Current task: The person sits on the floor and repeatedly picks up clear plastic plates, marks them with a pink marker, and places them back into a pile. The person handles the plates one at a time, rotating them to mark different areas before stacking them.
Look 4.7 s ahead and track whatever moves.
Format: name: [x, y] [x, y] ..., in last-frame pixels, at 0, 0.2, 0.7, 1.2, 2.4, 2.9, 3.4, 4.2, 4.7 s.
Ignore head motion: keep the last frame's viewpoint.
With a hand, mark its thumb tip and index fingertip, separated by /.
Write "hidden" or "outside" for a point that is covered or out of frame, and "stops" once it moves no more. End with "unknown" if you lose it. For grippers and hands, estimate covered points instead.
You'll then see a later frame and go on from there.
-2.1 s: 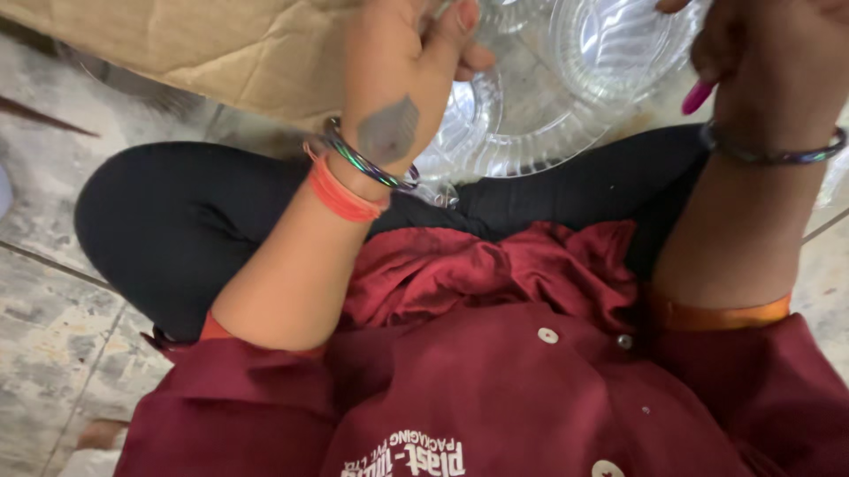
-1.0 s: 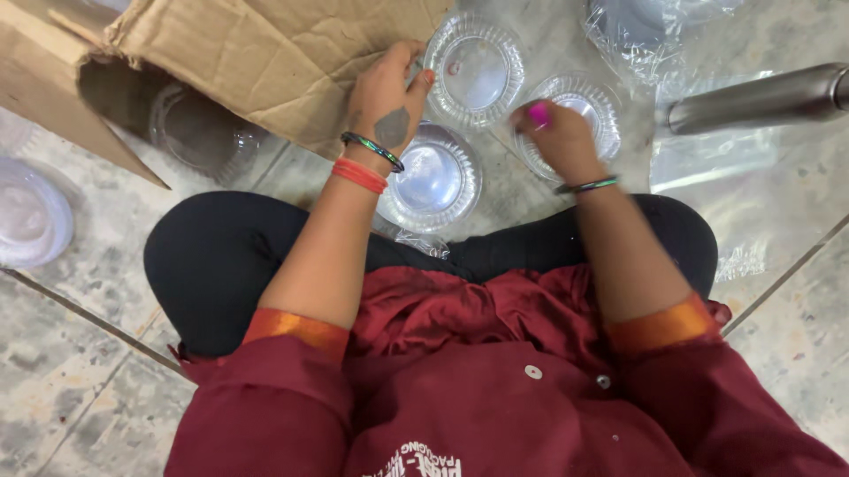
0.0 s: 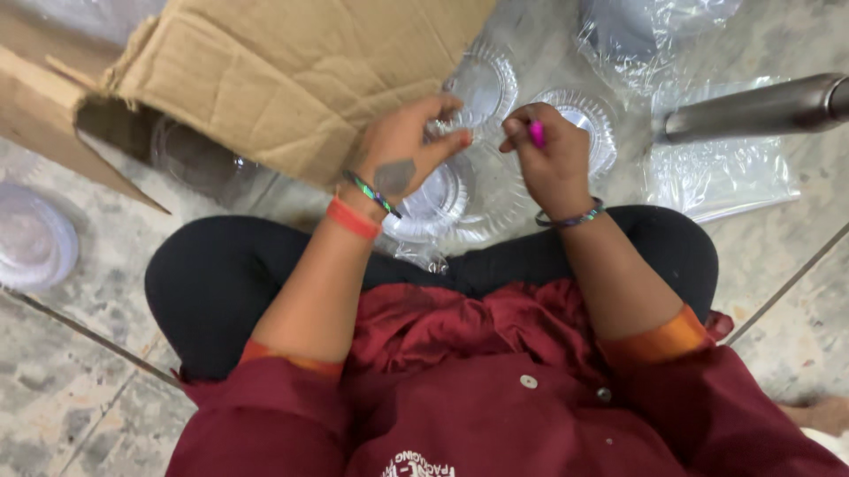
pink utility knife: [536, 133] [575, 133] [566, 161] [575, 160] [560, 165] [573, 105] [468, 167] [572, 158] [572, 163]
clear plastic plate: [467, 179] [479, 190] [481, 156] [486, 139] [443, 98] [490, 87] stops
clear plastic plate: hidden hidden hidden hidden [431, 191] [431, 191] [428, 194] [497, 126] [482, 167]
left hand: [464, 140]/[453, 107] [451, 126]/[466, 109] [450, 128]/[446, 88] [424, 88]/[409, 41] [388, 88]/[362, 41] [413, 101]/[407, 71] [419, 112]/[416, 88] [435, 110]/[427, 69] [462, 131]/[456, 93]
right hand: [510, 123]/[512, 123] [537, 118]/[531, 98] [531, 142]/[532, 98] [539, 136]/[543, 102] [525, 157]/[536, 116] [548, 95]/[557, 79] [454, 182]/[473, 167] [533, 140]/[552, 87] [531, 142]/[541, 101]

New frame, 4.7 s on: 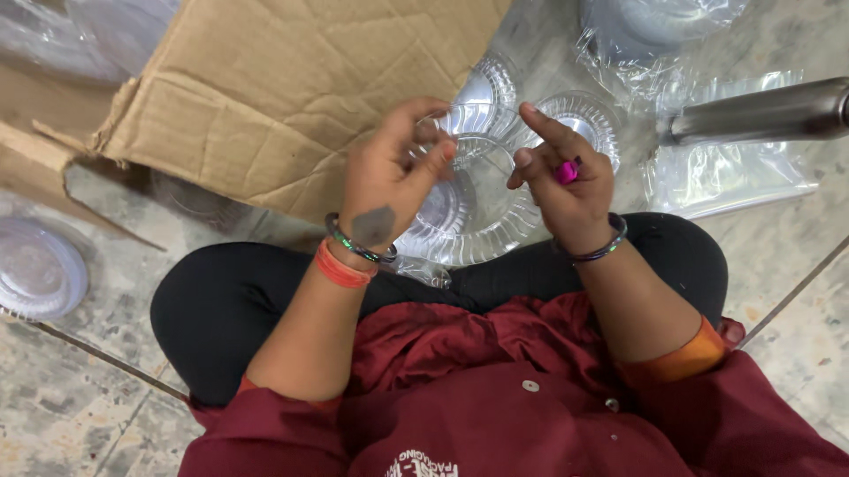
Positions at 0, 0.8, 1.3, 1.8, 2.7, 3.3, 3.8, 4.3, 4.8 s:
pink utility knife: [568, 172] [552, 165] [527, 200] [532, 195] [535, 179] [538, 159] [588, 102] [469, 166] [477, 171]
clear plastic plate: [467, 199] [443, 202] [436, 235] [435, 211] [435, 175] [444, 137] [464, 104] stops
left hand: [450, 146]/[442, 106] [421, 149]/[426, 96] [428, 176]/[448, 134] [419, 154]/[429, 110] [401, 127]/[397, 81] [398, 118]/[377, 74] [390, 93]/[384, 74] [395, 91]/[387, 67] [404, 105]/[395, 82]
right hand: [525, 151]/[533, 108] [556, 236]/[531, 137] [532, 302]/[521, 199] [520, 262]/[529, 182] [514, 228]/[529, 168] [523, 177]/[530, 159] [557, 85]/[556, 87] [453, 176]/[469, 166] [468, 172]/[480, 168]

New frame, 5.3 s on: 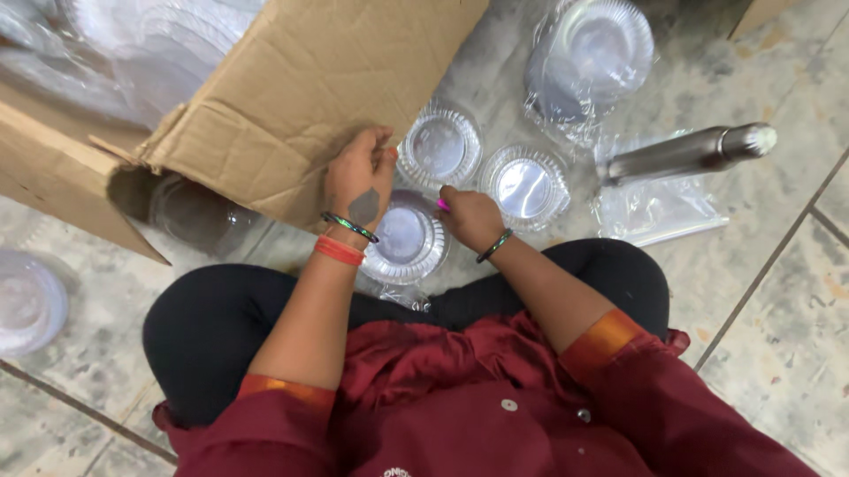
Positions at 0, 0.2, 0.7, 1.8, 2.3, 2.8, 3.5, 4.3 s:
pink utility knife: [442, 204] [447, 201] [454, 189] [520, 193] [523, 186] [504, 198] [499, 186] [497, 194]
clear plastic plate: [402, 236] [402, 236] [415, 230] [451, 229] [430, 167] [422, 205] [409, 194] [412, 198]
left hand: [392, 151]/[386, 131] [394, 149]/[388, 130] [412, 191]/[407, 178] [420, 193]/[451, 159] [391, 144]/[366, 94] [391, 163]/[389, 118] [378, 154]/[372, 105] [381, 159]/[376, 117]
right hand: [434, 214]/[446, 201] [438, 205]/[452, 198] [444, 192]/[450, 179] [489, 182]/[481, 159] [539, 175]/[516, 140] [491, 283]/[494, 192] [480, 269]/[493, 180] [470, 254]/[492, 191]

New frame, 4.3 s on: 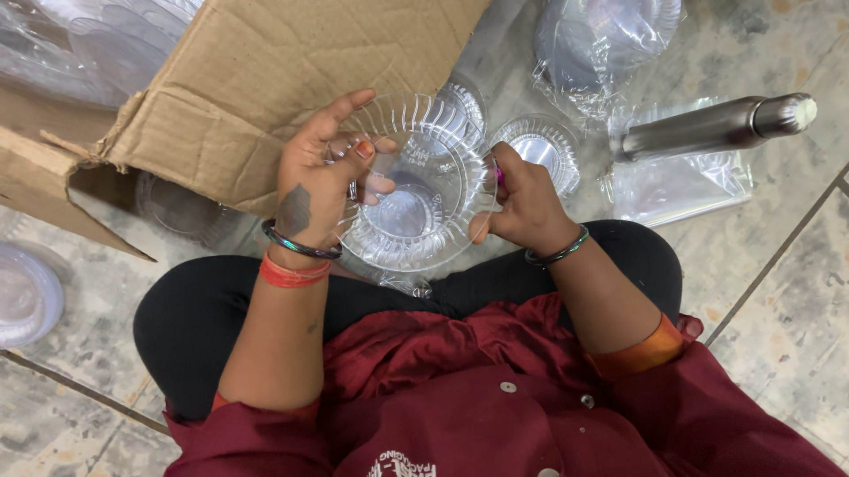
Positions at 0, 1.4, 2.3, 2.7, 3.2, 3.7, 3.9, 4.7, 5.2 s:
pink utility knife: [500, 176] [500, 177] [568, 164] [564, 157] [532, 168] [497, 201] [490, 205] [494, 209] [511, 218]
clear plastic plate: [409, 182] [409, 150] [467, 210] [455, 177] [415, 141] [414, 235] [411, 245] [412, 241] [419, 232]
left hand: [373, 143]/[366, 96] [360, 134]/[336, 87] [428, 179]/[445, 120] [412, 152]/[392, 96] [359, 138]/[319, 81] [379, 189]/[385, 135] [385, 195]/[395, 144] [389, 195]/[400, 142] [388, 186]/[400, 131]
right hand: [471, 242]/[495, 171] [479, 198]/[499, 169] [547, 170]/[552, 125] [550, 158]/[540, 122] [512, 180]/[520, 124] [507, 299]/[479, 187] [501, 311]/[480, 200] [492, 305]/[493, 204] [508, 290]/[500, 220]

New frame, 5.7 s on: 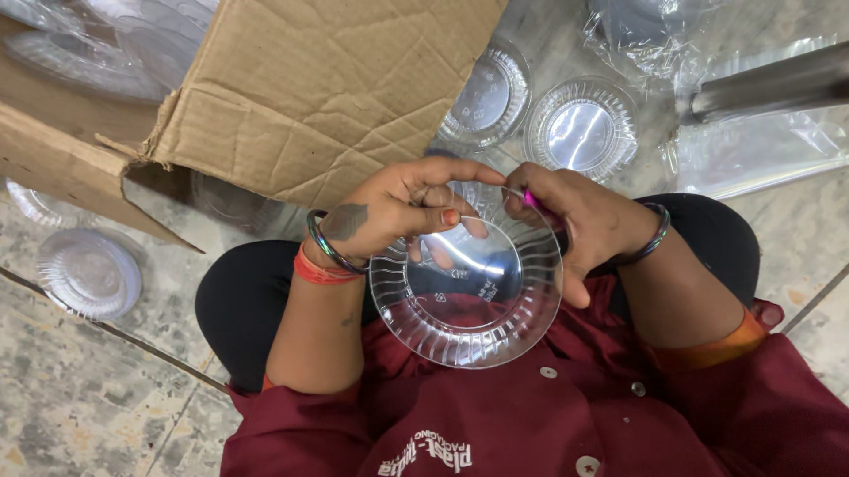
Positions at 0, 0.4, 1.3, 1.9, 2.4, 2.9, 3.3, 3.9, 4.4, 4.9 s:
pink utility knife: [529, 199] [532, 207] [565, 207] [683, 70] [547, 95] [509, 119] [593, 105] [793, 90] [766, 148] [757, 153]
clear plastic plate: [466, 272] [462, 275] [463, 242] [597, 19] [473, 87] hidden hidden hidden hidden hidden
stack of clear plastic plates: [484, 95] [484, 95] [484, 95] [484, 95] [484, 95] [487, 79] [558, 71] [610, 63] [645, 109] [627, 102]
left hand: [458, 217]/[493, 176] [458, 222]/[496, 181] [439, 195]/[470, 139] [421, 101]/[392, 65] [419, 56]/[411, 49] [460, 81]/[457, 77] [490, 63]/[522, 79] [533, 93]/[535, 26] [568, 132]/[599, 82] [538, 97]/[510, 20]
right hand: [584, 303]/[520, 208] [574, 309]/[541, 213] [571, 248]/[562, 204] [651, 36]/[672, 16] [528, 87]/[543, 54] [495, 145]/[499, 95] [559, 99]/[572, 88] [711, 93]/[720, 44] [755, 158]/[716, 95] [742, 172]/[699, 108]

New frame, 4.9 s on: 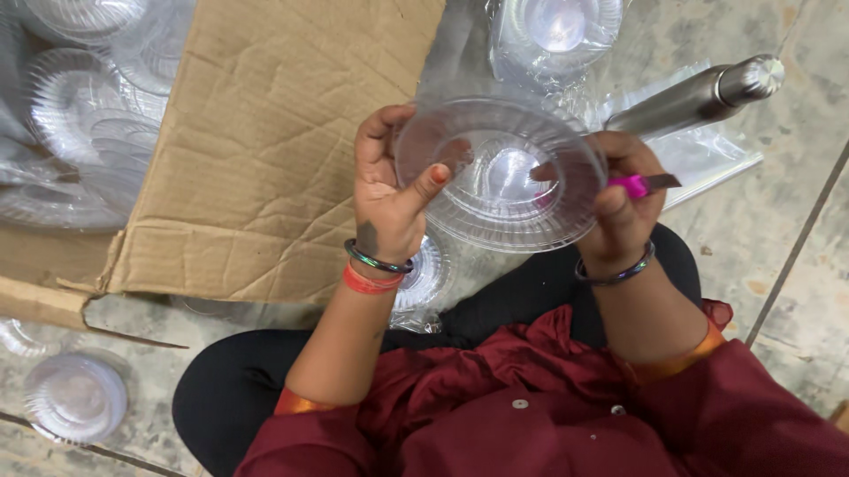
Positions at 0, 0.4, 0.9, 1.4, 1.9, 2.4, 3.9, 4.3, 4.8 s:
pink utility knife: [634, 186] [612, 211] [613, 219] [551, 134] [553, 133] [463, 185] [508, 221] [524, 202] [463, 252]
stack of clear plastic plates: [500, 172] [491, 157] [492, 160] [499, 167] [518, 173] stops
clear plastic plate: [422, 274] [422, 274] [422, 274] [422, 274] [422, 274] [422, 274] [425, 252] [430, 212] [412, 311]
left hand: [446, 170]/[408, 115] [423, 167]/[405, 105] [421, 167]/[407, 103] [461, 183]/[452, 159] [440, 149]/[418, 114] [351, 203]/[327, 173] [371, 218]/[360, 182] [360, 213]/[342, 183] [389, 262]/[393, 243]
right hand: [623, 205]/[584, 154] [599, 245]/[558, 165] [572, 239]/[559, 171] [531, 147]/[541, 146] [542, 149]/[551, 143] [444, 200]/[464, 184] [461, 202]/[453, 173] [480, 187]/[480, 153] [472, 289]/[459, 267]

